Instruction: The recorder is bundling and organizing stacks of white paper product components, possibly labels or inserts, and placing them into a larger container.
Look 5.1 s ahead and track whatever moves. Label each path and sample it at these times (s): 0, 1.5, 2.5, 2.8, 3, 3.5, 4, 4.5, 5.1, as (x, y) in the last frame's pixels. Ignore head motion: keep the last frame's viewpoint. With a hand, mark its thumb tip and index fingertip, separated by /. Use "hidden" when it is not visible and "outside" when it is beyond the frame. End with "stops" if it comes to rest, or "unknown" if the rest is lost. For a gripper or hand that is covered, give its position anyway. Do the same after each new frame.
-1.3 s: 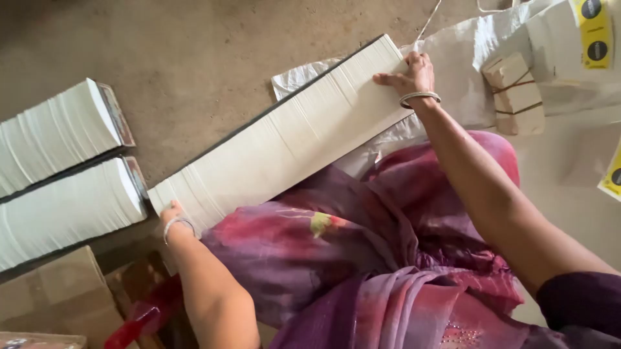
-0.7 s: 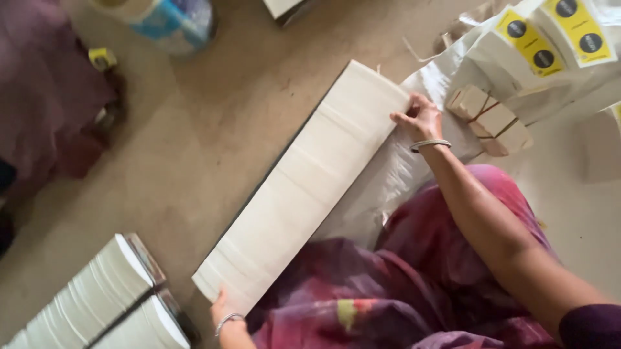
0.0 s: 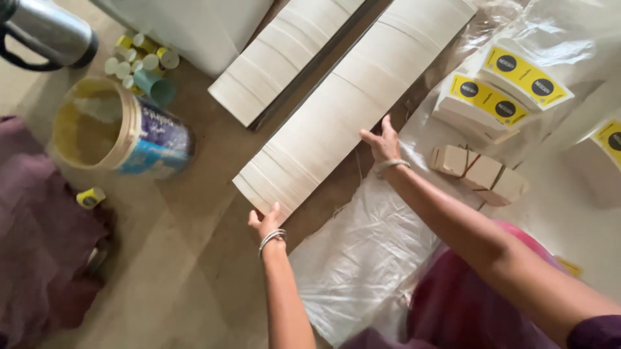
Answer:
long tray of stacked white paper blanks: (354, 97) (321, 66) hidden hidden hidden hidden hidden hidden hidden
long tray of stacked white paper blanks: outside outside outside outside outside outside outside (287, 288) (283, 284)
left hand: (278, 207)/(259, 209) (297, 143)/(272, 142) outside outside outside/(244, 347) (279, 332)/(283, 324) outside outside outside
right hand: (359, 134)/(384, 115) (344, 36)/(368, 7) (290, 336)/(288, 329) outside outside outside outside (354, 206)/(345, 213) (334, 182)/(346, 176)

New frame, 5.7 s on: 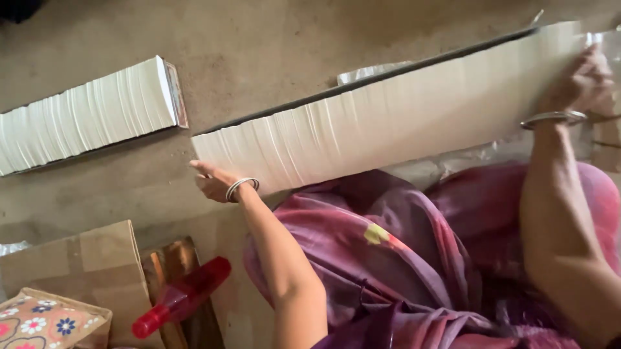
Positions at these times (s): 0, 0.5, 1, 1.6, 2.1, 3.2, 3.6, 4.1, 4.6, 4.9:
long tray of stacked white paper blanks: (388, 116) (404, 116) (395, 118) (394, 123) (391, 130) stops
left hand: (192, 163)/(207, 171) (202, 180)/(214, 171) (194, 186)/(200, 169) (228, 155)/(217, 184) (300, 126)/(267, 109) (380, 124)/(380, 104) (394, 137)/(399, 117) (399, 146)/(405, 114) (411, 148)/(413, 125) (409, 155)/(423, 130)
right hand: (594, 48)/(574, 50) outside (617, 69)/outside (571, 51)/(577, 66) (434, 89)/(455, 50) (417, 96)/(406, 85) (417, 93)/(413, 90) (421, 113)/(419, 75) (429, 93)/(420, 86) (433, 92)/(423, 85)

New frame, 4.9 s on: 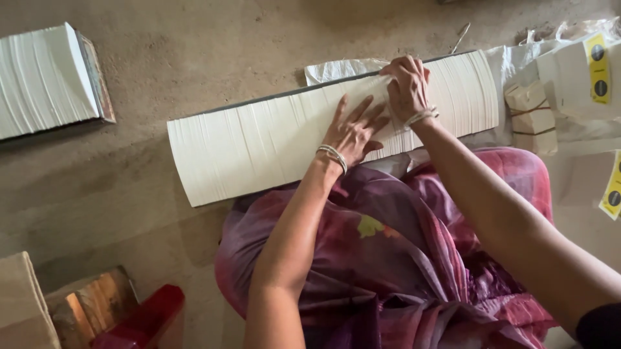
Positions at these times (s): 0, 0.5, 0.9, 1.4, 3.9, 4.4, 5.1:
left hand: (375, 141)/(386, 116) (374, 137)/(381, 119) (382, 138)/(384, 120) (380, 135)/(387, 108) (184, 110)/(186, 104) (170, 99)/(155, 82) (269, 136)/(253, 101)
right hand: (394, 80)/(385, 73) (388, 87)/(392, 63) (411, 74)/(406, 66) (409, 79)/(414, 61) unknown

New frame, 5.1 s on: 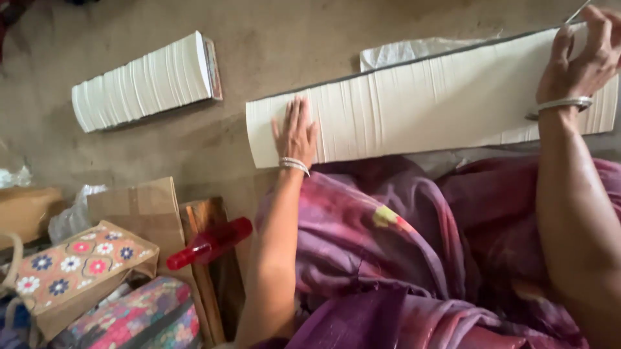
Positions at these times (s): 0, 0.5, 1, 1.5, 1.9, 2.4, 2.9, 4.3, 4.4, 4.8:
left hand: (316, 124)/(302, 99) (309, 94)/(311, 94) (323, 88)/(325, 90) (339, 88)/(338, 90) (337, 97)/(332, 84) (340, 112)/(315, 93) (389, 118)/(375, 92) (384, 84)/(386, 77) (389, 85)/(388, 76) (421, 100)/(419, 72)
right hand: (566, 47)/(582, 21) (554, 49)/(573, 25) (549, 52)/(572, 28) (549, 48)/(574, 28) (553, 44)/(578, 28) (548, 46)/(568, 32) (550, 45)/(570, 34) unknown

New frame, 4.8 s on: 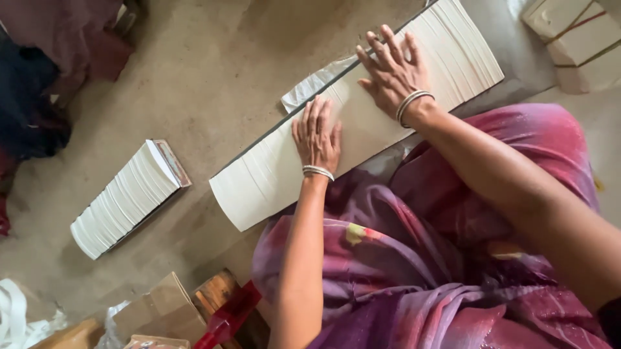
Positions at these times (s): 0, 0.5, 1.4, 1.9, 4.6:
left hand: (340, 119)/(326, 96) (335, 81)/(328, 83) (327, 85)/(323, 86) (320, 83)/(325, 87) (385, 118)/(372, 83)
right hand: (365, 78)/(365, 40) (373, 65)/(378, 41) (374, 160)/(332, 121) (374, 160)/(329, 127) unknown

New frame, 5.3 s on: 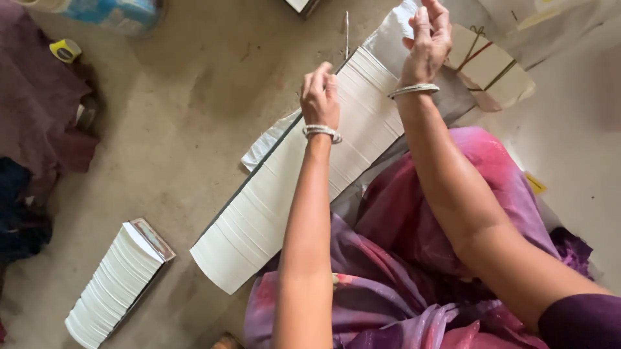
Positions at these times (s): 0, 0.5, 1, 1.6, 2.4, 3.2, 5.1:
left hand: (337, 76)/(329, 63) (330, 72)/(334, 73) (336, 78)/(337, 73) (345, 69)/(341, 75) (370, 115)/(346, 84) (355, 116)/(334, 88) (184, 314)/(200, 293)
right hand: (425, 10)/outside (418, 12)/(422, 1) (414, 12)/(416, 2) (412, 14)/(413, 4) (410, 16)/(410, 7) (371, 20)/(382, 17) unknown

